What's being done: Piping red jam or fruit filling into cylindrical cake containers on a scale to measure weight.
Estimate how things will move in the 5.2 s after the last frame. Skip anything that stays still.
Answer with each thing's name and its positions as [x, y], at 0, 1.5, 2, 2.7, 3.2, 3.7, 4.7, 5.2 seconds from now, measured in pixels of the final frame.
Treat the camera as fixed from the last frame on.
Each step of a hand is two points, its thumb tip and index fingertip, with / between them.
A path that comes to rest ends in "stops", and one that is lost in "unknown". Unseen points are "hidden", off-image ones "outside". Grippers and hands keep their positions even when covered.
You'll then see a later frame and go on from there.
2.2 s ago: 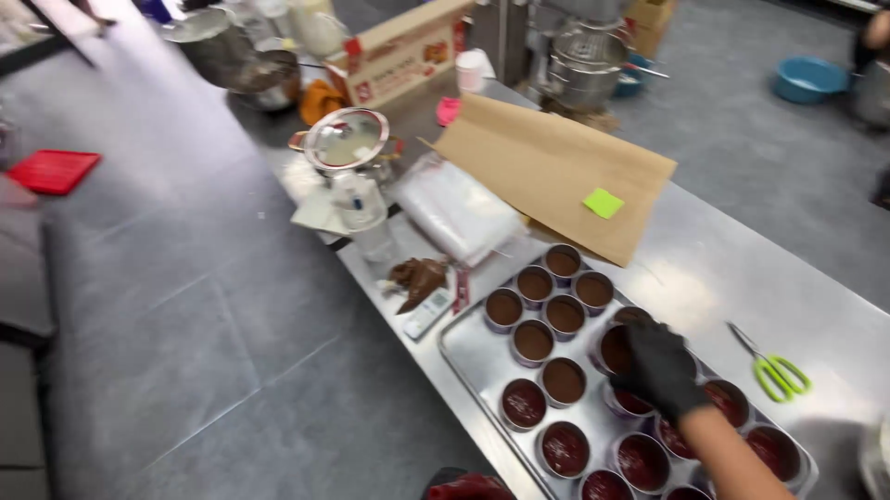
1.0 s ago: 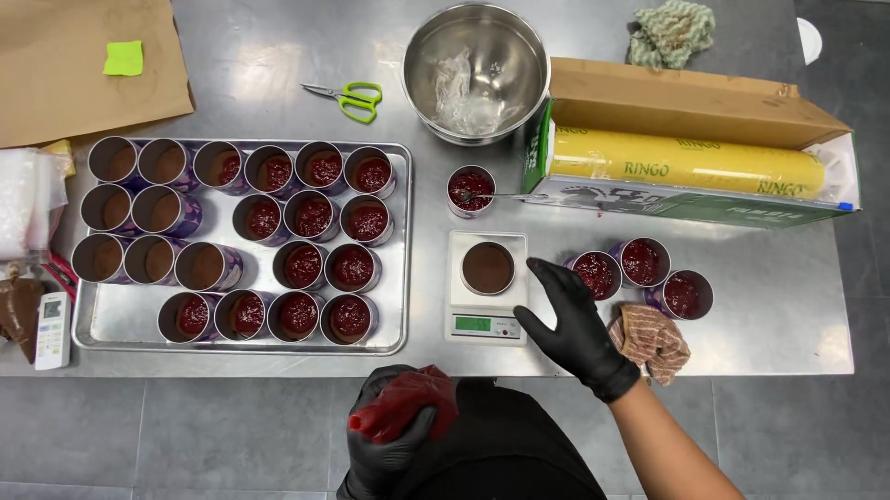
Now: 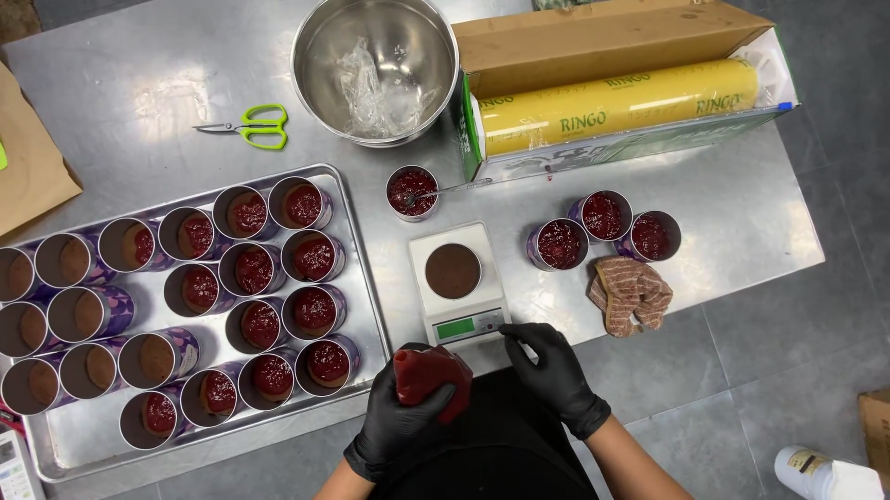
piping bag of red jam: [432, 379] [523, 358] [530, 354] [531, 355] [533, 359] stops
left hand: [448, 392]/[435, 355] [510, 339]/[529, 338] [517, 333]/[539, 335] [521, 333]/[538, 329] [518, 336]/[537, 332] [524, 337]/[542, 334] stops
right hand: [509, 349]/[503, 332] [499, 311]/[485, 324] [502, 306]/[490, 320] [492, 299]/[480, 317] [493, 303]/[484, 317] [493, 299]/[487, 312] [496, 294]/[494, 307] [500, 293]/[496, 306]

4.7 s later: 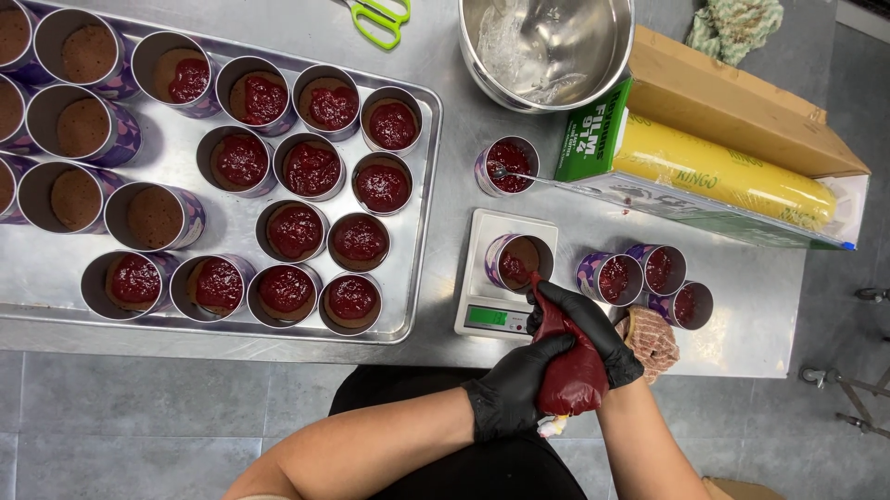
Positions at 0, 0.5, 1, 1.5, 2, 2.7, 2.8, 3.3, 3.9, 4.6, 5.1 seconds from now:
right hand: [547, 288]/[535, 298] [547, 288]/[535, 298] [548, 286]/[538, 298] [549, 284]/[539, 296] [554, 283]/[543, 295] [571, 300]/[548, 303] [567, 305]/[547, 306] stops

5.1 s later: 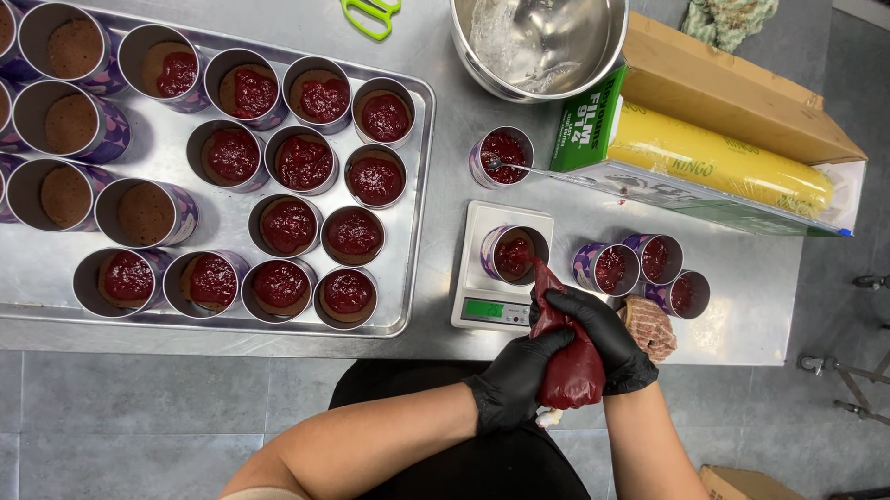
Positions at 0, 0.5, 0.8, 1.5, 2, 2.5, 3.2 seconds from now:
piping bag of red jam: [569, 357] [570, 359] [569, 360] [569, 359] [567, 360] [573, 354] [446, 384]
purple cylindrical cake container: [516, 254] [516, 254] [516, 254] [516, 254] [516, 254] [516, 254] [523, 271]
left hand: [565, 332]/[578, 333] [569, 336]/[579, 336] [566, 334]/[579, 338] [566, 334]/[577, 335] [568, 336]/[576, 332] [582, 365]/[577, 331] [461, 387]/[452, 356]
right hand: [557, 296]/[539, 295] [560, 298]/[545, 296] [557, 296]/[540, 297] [558, 297]/[541, 295] [562, 298]/[544, 290] [596, 343]/[574, 321] [509, 298]/[544, 219]

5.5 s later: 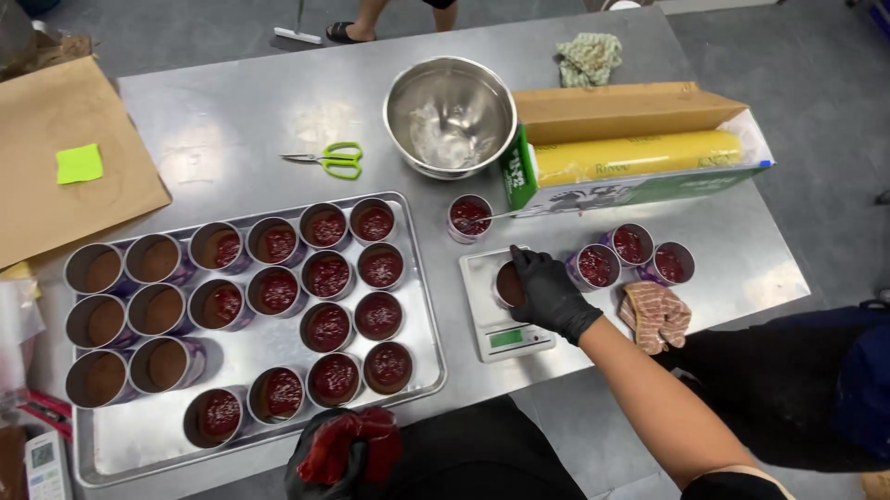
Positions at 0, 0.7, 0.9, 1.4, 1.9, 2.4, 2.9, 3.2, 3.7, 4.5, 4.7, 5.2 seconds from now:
piping bag of red jam: [348, 444] [582, 362] [588, 352] [578, 345] [572, 339] [584, 322] [584, 326] [592, 334] [587, 339] [598, 338] [599, 337] [603, 333]
left hand: [379, 464]/[367, 437] [582, 359]/[582, 348] [589, 344]/[597, 339] [598, 353]/[601, 350] [609, 365]/[589, 333] [616, 354]/[604, 331] [616, 354]/[600, 327] [619, 353]/[609, 325] [588, 333]/[590, 321] [595, 333]/[598, 325] [595, 333]/[599, 324] [615, 339]/[615, 332]
right hand: [513, 309]/[514, 247] [593, 342]/[567, 325] [588, 338]/[561, 329] [572, 329]/[551, 329] [595, 301]/[571, 315] [564, 318]/[542, 275] [563, 324]/[555, 280] [594, 280]/[547, 309] [557, 303]/[542, 324] [568, 303]/[554, 314] [571, 304]/[557, 314] [575, 295]/[564, 310]

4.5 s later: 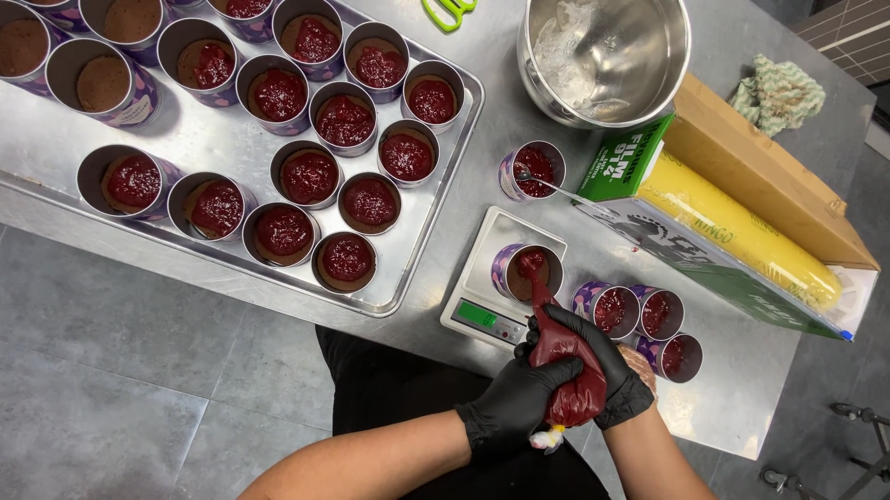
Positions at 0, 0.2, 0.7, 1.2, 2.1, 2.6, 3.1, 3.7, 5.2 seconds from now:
piping bag of red jam: [567, 364] [569, 364] [579, 366] [577, 367] [579, 367] [575, 368] [581, 371] [587, 374] [98, 353]
purple cylindrical cake container: [528, 272] [528, 272] [528, 272] [528, 272] [528, 272] [528, 272] [528, 272] [528, 272] [195, 152]
left hand: [573, 362]/[577, 353] [573, 361]/[578, 353] [590, 380]/[588, 370] [586, 378]/[591, 365] [591, 384]/[595, 376] [582, 376]/[587, 363] [591, 389]/[596, 385] [598, 416]/[595, 373] [141, 360]/[77, 331]
right hand: [560, 314]/[538, 313] [562, 316]/[541, 315] [579, 314]/[557, 319] [570, 315]/[546, 320] [577, 319]/[556, 326] [566, 318]/[547, 326] [590, 325]/[566, 330] [597, 364]/[573, 345] [183, 186]/[223, 104]

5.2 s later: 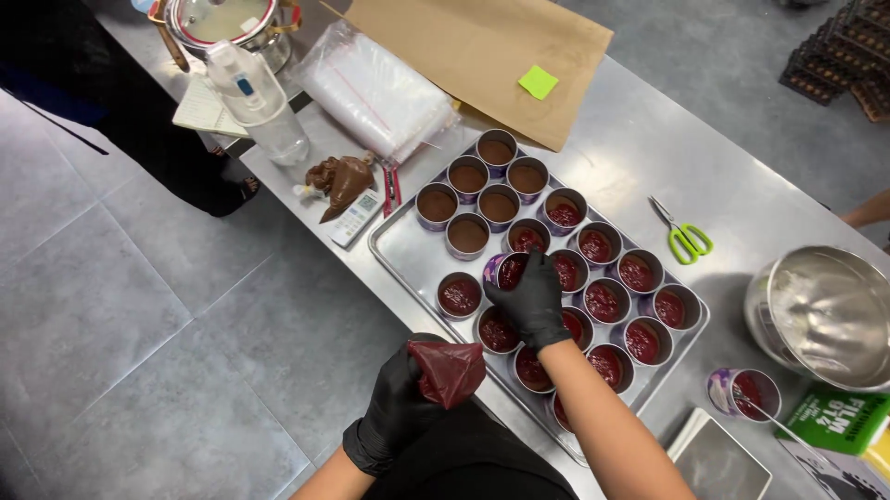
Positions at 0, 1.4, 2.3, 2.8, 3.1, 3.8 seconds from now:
piping bag of red jam: [448, 371] [425, 342] [681, 498] outside outside outside
purple cylindrical cake container: [508, 272] [472, 275] stops
purple cylindrical cake container: [467, 235] [608, 287] outside stops
left hand: [463, 387]/[449, 352] [427, 372]/[440, 326] outside/[705, 493] outside outside outside
right hand: [485, 288]/[529, 251] [576, 314]/[625, 276] outside outside outside outside

